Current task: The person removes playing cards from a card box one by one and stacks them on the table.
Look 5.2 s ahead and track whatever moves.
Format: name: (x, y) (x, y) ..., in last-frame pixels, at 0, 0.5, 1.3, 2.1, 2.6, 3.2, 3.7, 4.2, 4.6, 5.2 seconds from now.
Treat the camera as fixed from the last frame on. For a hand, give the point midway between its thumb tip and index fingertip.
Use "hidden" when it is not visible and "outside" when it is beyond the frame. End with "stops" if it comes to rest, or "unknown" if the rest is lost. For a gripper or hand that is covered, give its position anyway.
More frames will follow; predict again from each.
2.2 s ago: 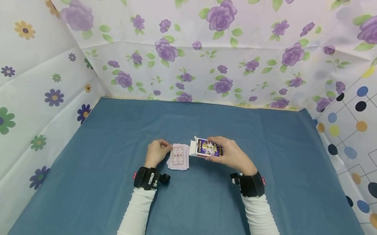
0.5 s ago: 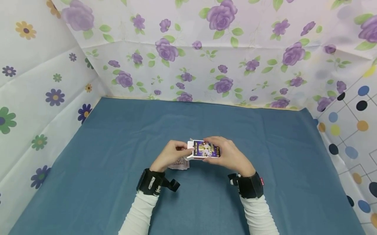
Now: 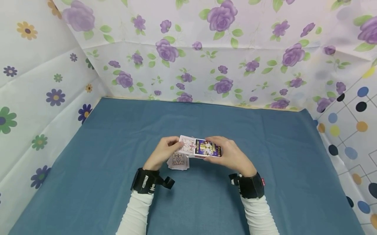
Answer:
red-backed playing card: (187, 145) (183, 143) (175, 142) (176, 156) stops
red-backed playing card: hidden hidden hidden hidden hidden hidden hidden (190, 146) (191, 144) (187, 139)
left hand: (181, 145) (175, 136) (167, 134) (171, 143) (172, 142) (188, 150) (189, 155) (189, 154) (191, 149) (179, 138)

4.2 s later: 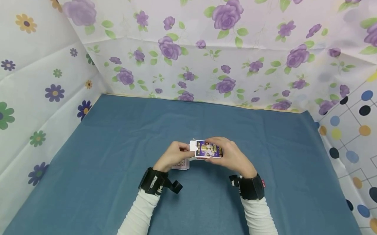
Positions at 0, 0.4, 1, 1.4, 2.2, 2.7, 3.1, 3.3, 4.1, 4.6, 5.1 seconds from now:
red-backed playing card: (193, 146) (193, 144) (190, 140) (183, 133) (179, 151) (180, 155) (180, 155) (180, 155) (179, 159) stops
left hand: (190, 154) (192, 148) (180, 138) (171, 132) (177, 141) (178, 146) (177, 146) (177, 146) (185, 136) (191, 147) (190, 149)

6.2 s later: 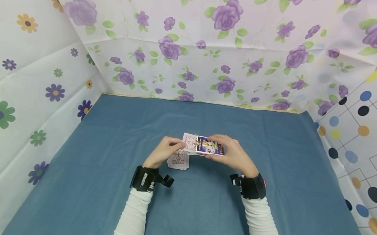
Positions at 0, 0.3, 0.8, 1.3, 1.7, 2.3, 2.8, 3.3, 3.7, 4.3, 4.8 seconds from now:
red-backed playing card: (189, 142) (186, 140) (183, 136) (176, 134) (179, 135) (180, 154) (181, 155) (178, 153) (177, 160) stops
left hand: (184, 145) (175, 141) (169, 133) (164, 135) (166, 134) (170, 144) (172, 146) (169, 142) (188, 144) (189, 153) (189, 151)

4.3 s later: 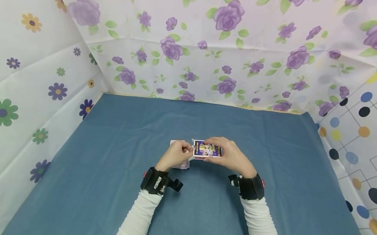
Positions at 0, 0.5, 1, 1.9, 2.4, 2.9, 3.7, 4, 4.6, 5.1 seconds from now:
red-backed playing card: hidden (188, 143) (184, 137) (171, 143) (175, 150) (171, 157) stops
left hand: (190, 153) (190, 150) (177, 138) (168, 134) (172, 140) (173, 139) (191, 141) (190, 146) (188, 151) (182, 141)

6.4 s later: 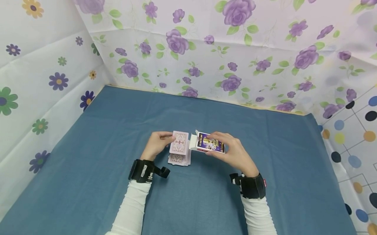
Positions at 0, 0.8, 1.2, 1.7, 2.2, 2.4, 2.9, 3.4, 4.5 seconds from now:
red-backed playing card: (179, 143) (179, 155) stops
red-backed playing card: hidden hidden hidden hidden (188, 143) (185, 141) (182, 138) (167, 137) (176, 154)
left hand: (173, 134) (175, 134) (191, 141) (191, 145) (186, 143) (181, 140) (174, 131) (167, 124) (175, 143)

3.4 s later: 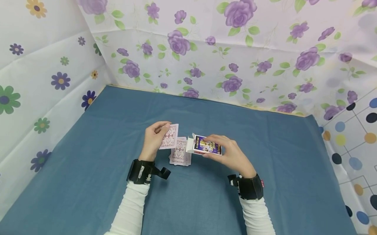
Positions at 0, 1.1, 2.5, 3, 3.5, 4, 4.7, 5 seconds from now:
red-backed playing card: (168, 136) (176, 154) (176, 161) stops
red-backed playing card: hidden hidden hidden (194, 141) (192, 140) (188, 136) (180, 142) (176, 151)
left hand: (168, 124) (175, 143) (192, 147) (192, 146) (187, 139) (180, 133) (173, 133) (175, 138)

